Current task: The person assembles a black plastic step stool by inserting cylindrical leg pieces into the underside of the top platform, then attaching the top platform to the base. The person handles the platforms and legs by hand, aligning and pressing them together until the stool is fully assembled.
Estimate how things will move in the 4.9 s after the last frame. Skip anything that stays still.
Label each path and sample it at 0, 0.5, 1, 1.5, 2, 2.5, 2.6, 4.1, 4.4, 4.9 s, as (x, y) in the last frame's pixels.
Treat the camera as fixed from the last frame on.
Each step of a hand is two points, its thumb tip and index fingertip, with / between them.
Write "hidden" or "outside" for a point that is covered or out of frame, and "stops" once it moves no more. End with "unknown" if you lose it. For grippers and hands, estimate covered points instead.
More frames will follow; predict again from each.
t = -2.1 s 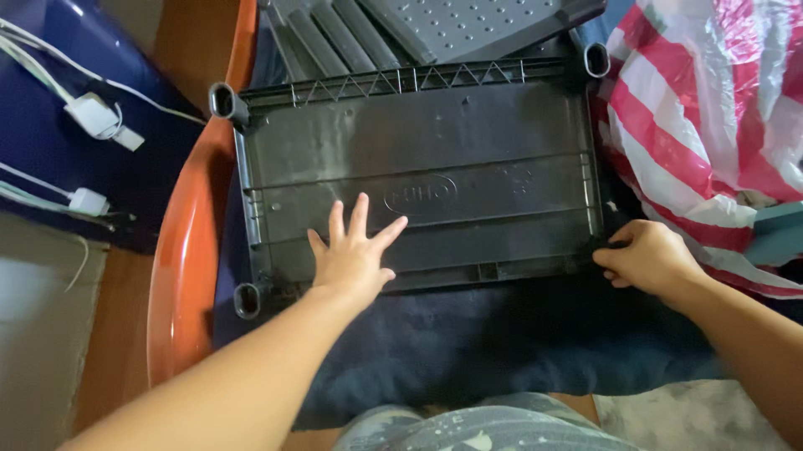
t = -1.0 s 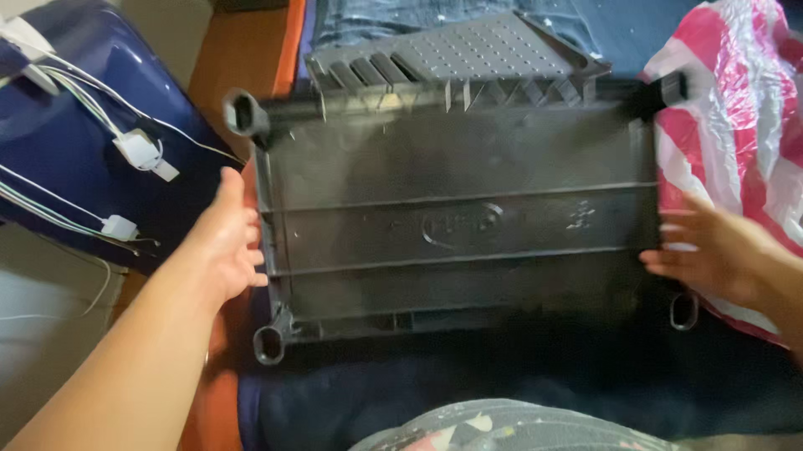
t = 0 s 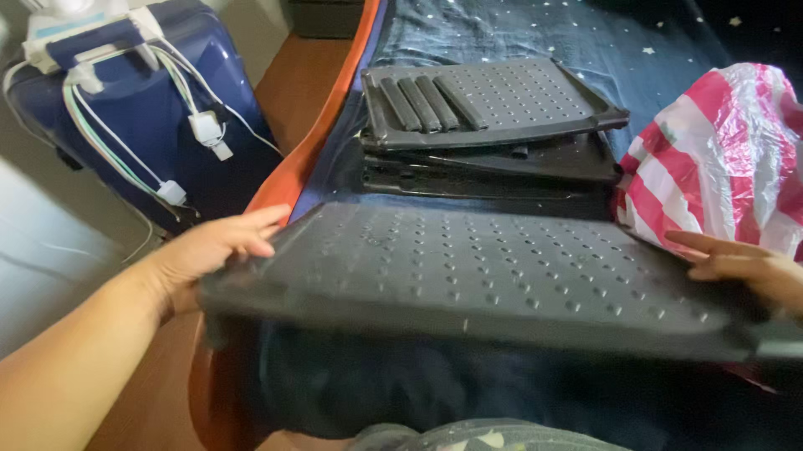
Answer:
black plastic shelf platform: (483, 276) (474, 258) (469, 273) (472, 259) (451, 245) stops
stack of black platforms with legs: (489, 103) (489, 103) (489, 103) (489, 103) (489, 103) (473, 94) (475, 95) (467, 86) (465, 88) (455, 111)
left hand: (262, 251)/(290, 219) (323, 261)/(312, 217) (331, 276)/(315, 239) (338, 262)/(324, 237) (378, 137)/(362, 143) (390, 111)/(382, 127) (391, 113)/(380, 124) (398, 108)/(378, 107) (400, 108)/(377, 114) (394, 102)/(388, 111)
right hand: (692, 271)/(665, 239) (632, 276)/(616, 228) (620, 292)/(630, 262) (613, 274)/(613, 266) (538, 168)/(529, 169) (553, 159)/(543, 177) (556, 159)/(547, 174) (554, 150)/(548, 154) (552, 145)/(548, 148) (557, 130)/(554, 133)

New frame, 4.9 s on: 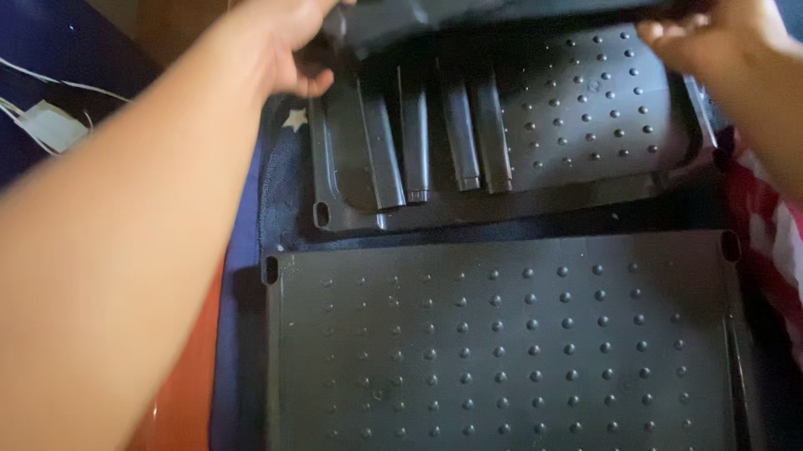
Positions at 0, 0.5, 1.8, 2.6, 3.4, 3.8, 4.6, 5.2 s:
stack of black platforms with legs: (489, 15) outside outside stops
black plastic leg tube: (493, 132) (493, 132) (521, 191) (498, 339) (550, 346) outside outside outside
black plastic leg tube: (459, 129) (459, 129) (503, 171) (479, 366) (438, 387) stops
black plastic leg tube: (380, 144) (380, 144) (457, 206) outside outside outside outside outside
black plastic leg tube: (415, 135) (415, 135) (474, 172) outside outside (398, 443) outside outside
right hand: outside outside (498, 197)/(500, 188) (491, 402)/(478, 379) (555, 359)/(543, 318) outside/(589, 406) outside outside

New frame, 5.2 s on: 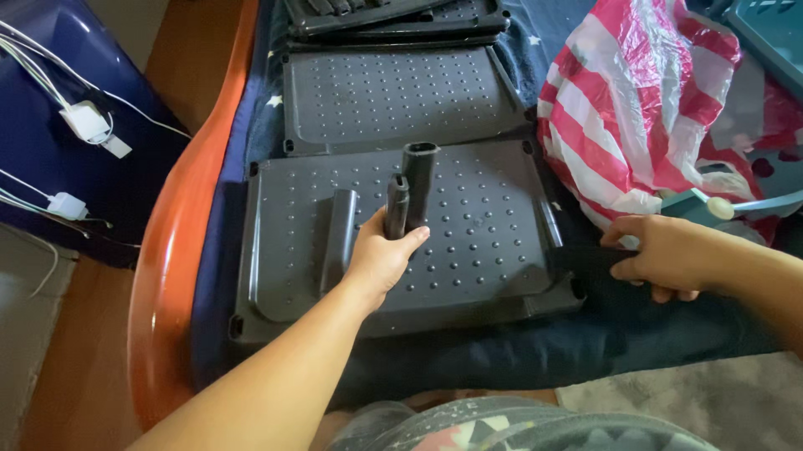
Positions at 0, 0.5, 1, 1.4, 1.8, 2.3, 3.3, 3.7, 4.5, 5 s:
black plastic leg tube: (609, 262) (624, 210) (573, 112) (560, 96) (554, 93) (552, 98) (552, 95) (557, 88) (637, 225) (622, 246)
black plastic leg tube: (397, 210) (393, 202) (389, 201) (394, 196) (397, 195) (397, 194) (396, 194) (399, 195) (404, 207) (396, 230)
black plastic leg tube: (418, 188) (395, 175) (400, 200) (405, 200) (408, 200) (407, 199) (408, 200) (410, 196) (415, 200) (418, 202)
left hand: (426, 233)/(415, 225) (410, 227)/(392, 214) (409, 222)/(388, 203) (411, 222)/(397, 206) (414, 221)/(399, 208) (414, 220)/(401, 207) (415, 220)/(398, 203) (417, 221)/(399, 203) (423, 220)/(387, 184) (413, 240)/(383, 182)
right hand: (616, 274)/(606, 249) (635, 221)/(637, 211) (583, 105)/(583, 105) (565, 90)/(585, 93) (560, 81)/(582, 86) (555, 94)/(570, 95) (555, 90)/(564, 90) (552, 84)/(576, 83) (673, 219)/(665, 212) (642, 244)/(638, 238)

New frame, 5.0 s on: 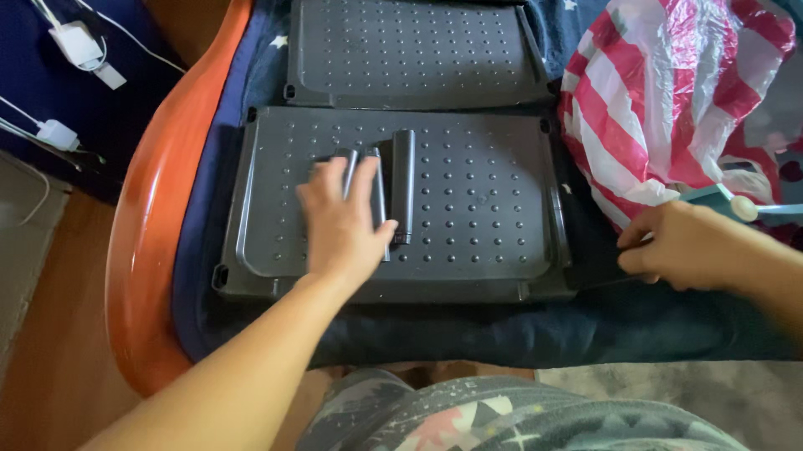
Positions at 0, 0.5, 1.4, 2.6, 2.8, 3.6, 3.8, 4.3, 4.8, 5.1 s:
black plastic shelf platform: (399, 200) (398, 206) (401, 202) (346, 232) (346, 232) (377, 232) (386, 223) (378, 214) (380, 212) (373, 205)
black plastic leg tube: (609, 269) (592, 283) (586, 276) (633, 280) stops
black plastic leg tube: (348, 175) (348, 175) (348, 175) (313, 217) (275, 221) (221, 309) (195, 318) (186, 299) hidden hidden
left hand: (389, 229)/(362, 163) (343, 261)/(256, 206) (343, 253)/(267, 204) (315, 262)/(307, 233) (286, 267)/(284, 234) (237, 240)/(259, 244) (252, 252)/(280, 262) (265, 256)/(287, 254) stops
right hand: (631, 265)/(629, 257) (603, 280)/(615, 263) (602, 262)/(614, 261) (347, 246)/(319, 200) (315, 248)/(277, 193) (229, 310)/(266, 292) (206, 321)/(241, 309) (183, 290)/(222, 287) (187, 281)/(217, 287) (180, 274)/(212, 276)

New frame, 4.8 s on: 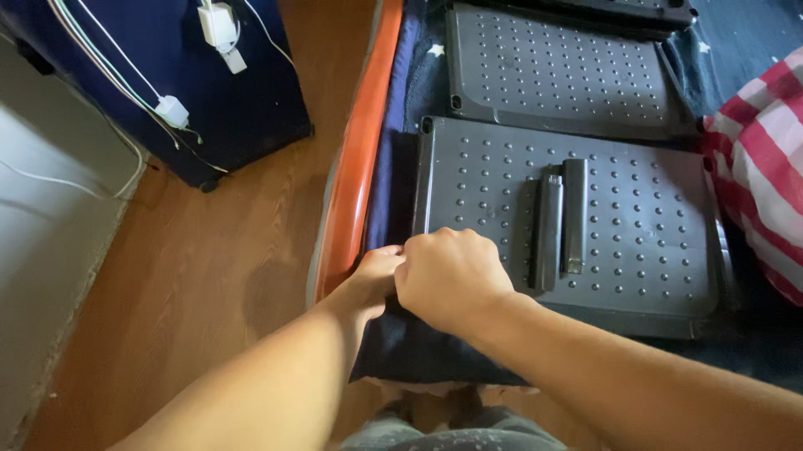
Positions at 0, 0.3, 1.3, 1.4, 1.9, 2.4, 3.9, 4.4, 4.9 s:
black plastic shelf platform: (571, 225) (563, 217) (569, 220) (565, 226) (562, 215) (562, 210) (568, 207) (566, 216) (565, 229)
black plastic leg tube: (548, 229) (548, 229) (540, 218) (535, 191) (472, 93) (444, 82) (445, 73) (444, 71) (452, 67)
left hand: (420, 249)/(426, 253) (420, 253)/(424, 251) (425, 172)/(428, 180) (427, 161)/(431, 166) (429, 114)/(440, 129) (423, 100)/(441, 134) (418, 126)/(433, 125) (422, 118)/(432, 130) (422, 133)/(426, 142)
right hand: (410, 264)/(425, 274) (406, 256)/(423, 262) (527, 245)/(558, 210) (534, 218)/(556, 196) (494, 105)/(489, 82) (446, 92)/(465, 81) (459, 81)/(456, 63) (460, 82)/(457, 67) (468, 81)/(463, 65)

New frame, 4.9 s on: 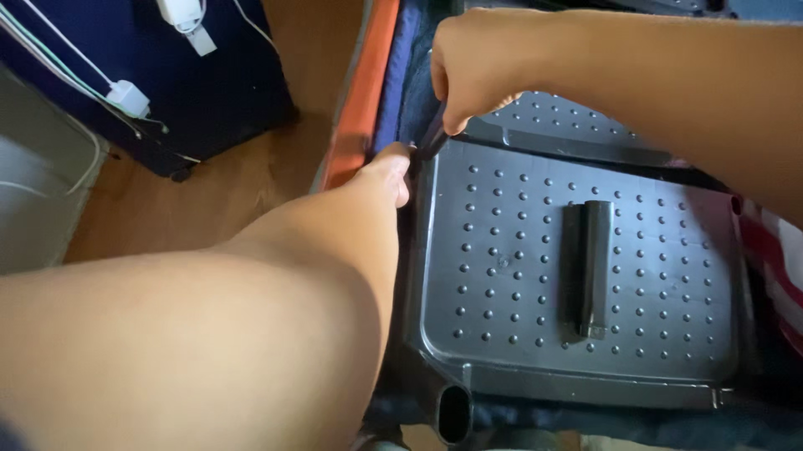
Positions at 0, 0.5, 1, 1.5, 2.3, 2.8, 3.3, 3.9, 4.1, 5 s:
black plastic shelf platform: (577, 269) (580, 271) (581, 264) (580, 276) (523, 269) (534, 290) (529, 296) (531, 303) (529, 308) (518, 309)
black plastic leg tube: (595, 269) (595, 269) (595, 269) (584, 273) (697, 324) outside outside outside outside (761, 208)
left hand: (413, 148)/(418, 156) (410, 149)/(419, 157) (413, 146)/(425, 154) (421, 168)/(410, 126) (376, 163)/(360, 150) (508, 186)/(483, 181) (657, 222)/(645, 197) (677, 207)/(635, 199) (678, 205)/(637, 198) (676, 216)/(634, 203)
right hand: (460, 133)/(454, 103) (449, 127)/(448, 97) (427, 26)/(458, 52) (583, 284)/(606, 235) (675, 332)/(664, 315) outside outside/(801, 197) (797, 198)/outside outside (771, 188)/(769, 188)

